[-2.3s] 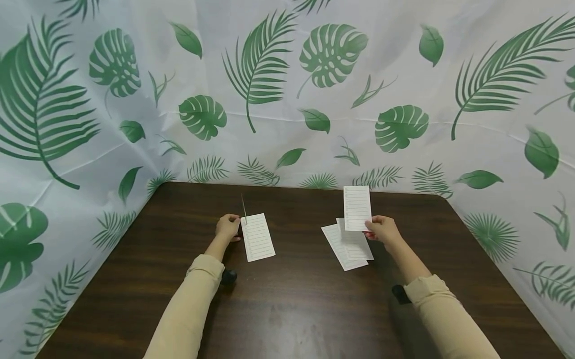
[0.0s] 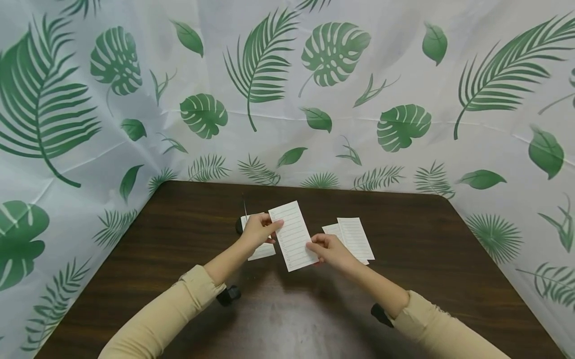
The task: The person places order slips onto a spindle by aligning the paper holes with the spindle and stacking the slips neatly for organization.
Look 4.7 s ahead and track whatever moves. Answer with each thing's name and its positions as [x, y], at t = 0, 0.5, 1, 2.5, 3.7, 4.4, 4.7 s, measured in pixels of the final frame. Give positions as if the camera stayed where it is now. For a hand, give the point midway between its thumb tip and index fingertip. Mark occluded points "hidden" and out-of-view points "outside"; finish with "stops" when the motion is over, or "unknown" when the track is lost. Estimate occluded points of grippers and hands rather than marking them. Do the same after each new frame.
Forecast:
white lined order slip: [294, 235] [287, 231] [276, 222] [252, 198] [253, 206] stops
left hand: [292, 224] [281, 215] [272, 208] [251, 183] [251, 191] stops
right hand: [316, 246] [309, 241] [298, 232] [273, 207] [274, 215] stops

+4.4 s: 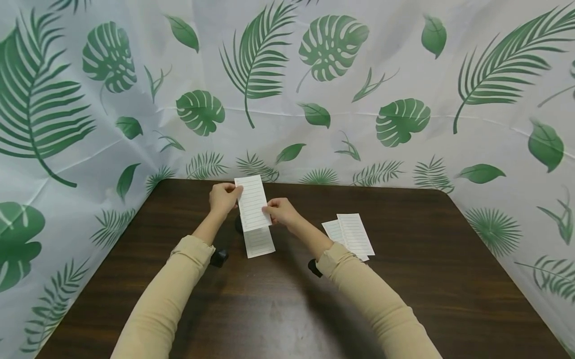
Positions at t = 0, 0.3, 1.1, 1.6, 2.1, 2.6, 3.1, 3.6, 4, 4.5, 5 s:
white lined order slip: [252, 203] [253, 203] [254, 213] [256, 222] [256, 226] [257, 230] stops
left hand: [250, 187] [251, 187] [252, 197] [252, 206] [252, 211] [253, 216] stops
right hand: [273, 211] [274, 211] [274, 221] [275, 229] [277, 235] [279, 240] [280, 242] [281, 240] [282, 236] [281, 235] [285, 233]

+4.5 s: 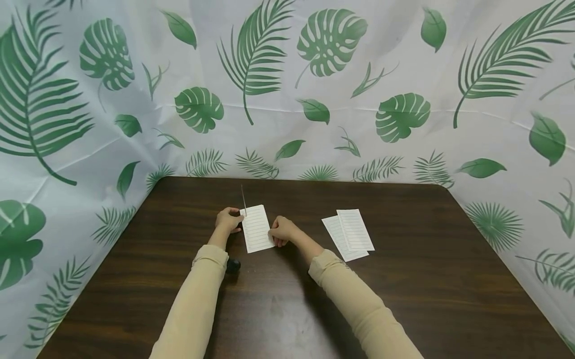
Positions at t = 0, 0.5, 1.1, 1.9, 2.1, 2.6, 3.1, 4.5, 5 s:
right hand: [281, 232] [285, 230] [295, 232] [320, 228] [325, 226] [341, 221] [357, 222] [363, 226] [363, 222]

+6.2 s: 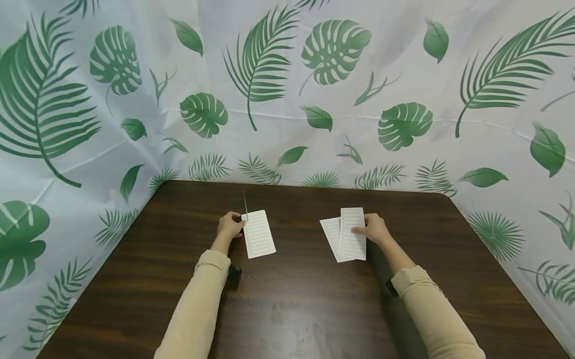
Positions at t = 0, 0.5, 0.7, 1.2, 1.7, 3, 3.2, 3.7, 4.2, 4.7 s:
white lined order slip: [352, 234] [351, 232] [349, 230] [343, 232] [329, 242] [298, 242] [294, 239] [286, 228] [272, 214] [261, 202]
left hand: [253, 218] [254, 216] [250, 215] [253, 212] [283, 229] [296, 230] [292, 227] [282, 216] [269, 200] [258, 188]
right hand: [365, 226] [362, 224] [361, 223] [352, 223] [339, 235] [318, 243] [317, 242] [309, 235] [296, 221] [285, 206]

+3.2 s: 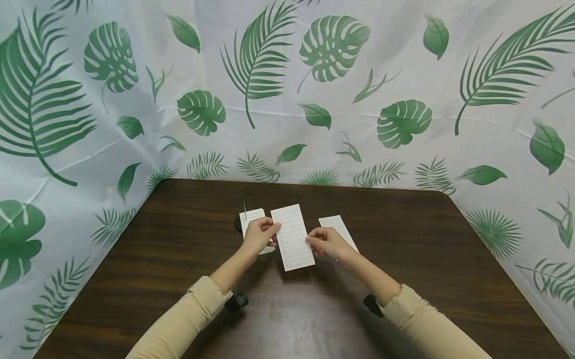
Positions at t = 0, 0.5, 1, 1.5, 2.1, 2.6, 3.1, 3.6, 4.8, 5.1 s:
white lined order slip: [292, 237] [284, 227] [270, 213] [259, 201] [254, 200] [254, 201] [254, 202] [253, 203] [256, 229] [256, 232]
left hand: [290, 226] [280, 215] [267, 198] [256, 187] [250, 185] [250, 186] [251, 186] [251, 187] [252, 215] [253, 217]
right hand: [315, 241] [308, 234] [294, 220] [283, 205] [277, 204] [277, 205] [277, 207] [277, 211] [279, 235] [280, 237]

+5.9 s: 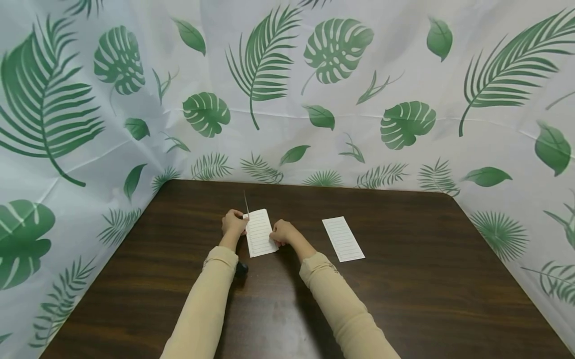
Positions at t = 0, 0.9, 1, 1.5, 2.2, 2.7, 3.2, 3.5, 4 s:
right hand: [283, 238] [282, 234] [282, 232] [292, 230] [306, 232] [324, 229] [348, 229] [356, 235] [357, 237]

